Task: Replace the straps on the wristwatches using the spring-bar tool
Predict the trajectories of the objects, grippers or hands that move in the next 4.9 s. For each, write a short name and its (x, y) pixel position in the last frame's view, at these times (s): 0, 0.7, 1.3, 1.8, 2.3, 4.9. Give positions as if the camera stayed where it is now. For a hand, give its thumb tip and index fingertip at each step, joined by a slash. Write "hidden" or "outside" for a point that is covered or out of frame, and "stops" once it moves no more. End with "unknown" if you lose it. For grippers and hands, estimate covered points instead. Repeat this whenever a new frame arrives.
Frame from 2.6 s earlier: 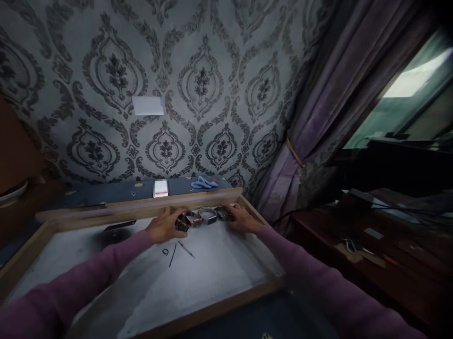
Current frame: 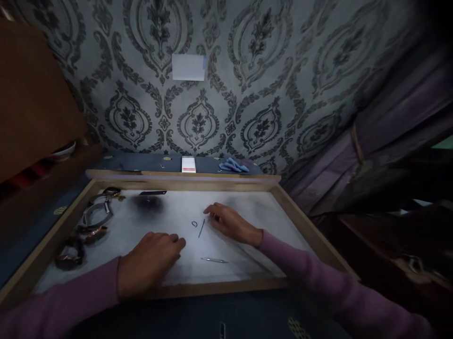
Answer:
silver spring-bar tool: (214, 260) hidden hidden (228, 204) (225, 211) hidden
left hand: (173, 252)/(176, 257) (153, 201)/(160, 196) (125, 190)/(129, 190) unknown
right hand: (210, 219)/(204, 215) (213, 253)/(212, 262) (207, 224)/(214, 228) (226, 201)/(223, 199) (222, 204)/(219, 198) unknown

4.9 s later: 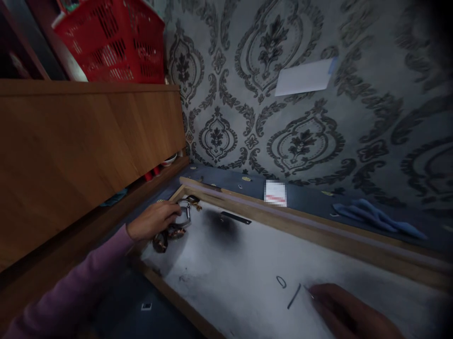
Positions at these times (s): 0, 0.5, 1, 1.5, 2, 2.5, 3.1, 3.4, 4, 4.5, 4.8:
round gold watch case: hidden hidden hidden (201, 187) (247, 231) (269, 250) (269, 247) (270, 246) (270, 256) (274, 256) (275, 255)
black strap with gold clasp: (194, 201) (193, 197) (193, 192) (192, 188) (235, 227) (254, 245) (255, 248) (257, 247) (253, 252) stops
silver spring-bar tool: hidden (312, 294) (311, 293) (319, 300) hidden hidden hidden hidden hidden hidden hidden
left hand: (177, 213)/(181, 217) (195, 199)/(200, 201) (196, 198)/(198, 200) (195, 184)/(199, 184) (245, 225)/(238, 225) (262, 247)/(255, 248) (266, 252)/(257, 258) (261, 248)/(259, 252) (257, 256)/(259, 242) (252, 247)/(252, 253) (239, 273)/(243, 271)

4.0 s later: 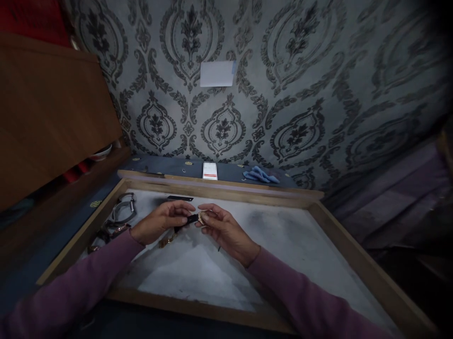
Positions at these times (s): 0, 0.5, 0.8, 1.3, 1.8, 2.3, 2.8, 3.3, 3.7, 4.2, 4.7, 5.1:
round gold watch case: (202, 218) (204, 217) (205, 216) (208, 217) (211, 216) (210, 217) (211, 215) (211, 215) (210, 219) hidden hidden hidden
left hand: (192, 221)/(195, 211) (189, 216)/(190, 221) (182, 241)/(185, 238) (181, 228)/(178, 221) (177, 217)/(181, 212) (180, 224)/(186, 219) (182, 228)/(184, 221) (185, 227)/(179, 225) (181, 223)/(180, 219) (184, 224)/(181, 223) (189, 223)/(189, 219) (185, 211)/(188, 221)
right hand: (202, 216)/(200, 208) (203, 216)/(202, 208) (205, 215)/(203, 207) (205, 218)/(203, 210) (208, 217)/(207, 210) (207, 218)/(206, 210) (208, 216)/(206, 209) (208, 217)/(206, 209) (205, 218)/(205, 215) (203, 222)/(207, 224) stops

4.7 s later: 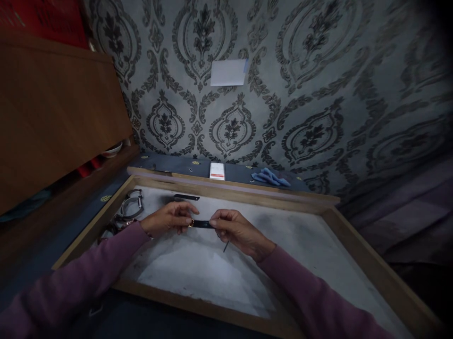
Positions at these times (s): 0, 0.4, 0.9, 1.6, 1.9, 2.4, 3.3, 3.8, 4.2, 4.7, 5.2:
silver spring-bar tool: hidden hidden hidden hidden hidden hidden hidden hidden (224, 233) (218, 218) (225, 225)
left hand: (196, 222)/(195, 218) (192, 208)/(194, 219) (190, 217)/(194, 221) (198, 221)/(194, 232) (206, 229)/(197, 235) (203, 228)/(197, 234) (196, 225)/(196, 229) (197, 223)/(203, 225) (197, 224)/(209, 223) (200, 227)/(201, 226) (194, 226)/(200, 227)
right hand: (209, 222)/(214, 225) (209, 220)/(215, 224) (210, 220)/(215, 222) (206, 223)/(211, 226) (212, 216)/(205, 216) (203, 231)/(202, 223) (202, 227)/(207, 226) (207, 223)/(211, 229) (208, 225)/(210, 230) (200, 224)/(211, 226) (217, 221)/(221, 224)

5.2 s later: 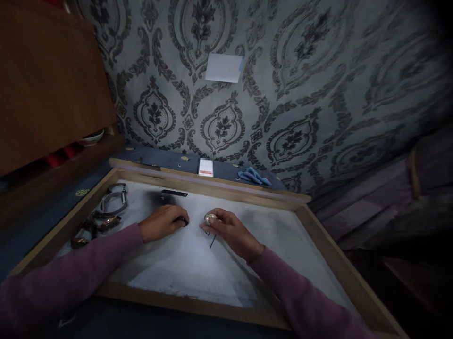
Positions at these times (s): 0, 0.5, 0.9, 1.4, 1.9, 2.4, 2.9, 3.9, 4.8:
round gold watch case: (210, 219) (197, 237) (197, 241) (197, 241) (197, 240) (204, 242) (207, 231) (199, 227) (205, 225)
black strap with gold clasp: (183, 220) (185, 220) (187, 220) (202, 219) (188, 209) stops
silver spring-bar tool: (214, 221) (218, 226) (221, 230) (226, 233) hidden hidden hidden (216, 223) (215, 228)
left hand: (183, 223)/(188, 223) (187, 220)/(193, 220) (181, 221)/(184, 221) (195, 217)/(199, 221) (199, 245)/(199, 241) (204, 245)/(200, 244) (213, 238)/(209, 234) (208, 225)/(202, 226) (214, 226)/(211, 226)
right hand: (207, 218)/(210, 220) (192, 243)/(198, 239) (220, 233)/(217, 229) (224, 238)/(223, 233) (224, 237)/(224, 242) (206, 246)/(209, 245) (210, 233)/(212, 237) (214, 227)/(207, 232) (215, 231)/(205, 232)

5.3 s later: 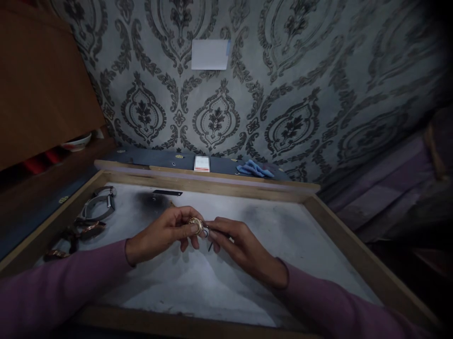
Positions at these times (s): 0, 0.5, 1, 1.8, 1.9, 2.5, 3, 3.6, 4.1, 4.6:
round gold watch case: (195, 226) (195, 226) (195, 227) (195, 229) (195, 230) (194, 230) (195, 231) (195, 239) stops
silver spring-bar tool: (208, 228) (208, 229) (208, 229) (208, 230) (208, 231) (208, 231) (207, 231) (206, 238) stops
left hand: (205, 227)/(204, 227) (205, 228)/(204, 229) (204, 228)/(204, 229) (204, 231)/(204, 232) (203, 231)/(203, 232) (203, 232)/(204, 232) (203, 235)/(205, 234) (203, 245)/(202, 244) stops
right hand: (208, 233)/(196, 233) (210, 233)/(196, 227) (209, 232)/(197, 227) (212, 234)/(197, 229) (213, 234)/(197, 230) (213, 234)/(197, 229) (215, 234)/(201, 231) (215, 239)/(202, 241) (211, 245)/(198, 247) (213, 241)/(200, 245)

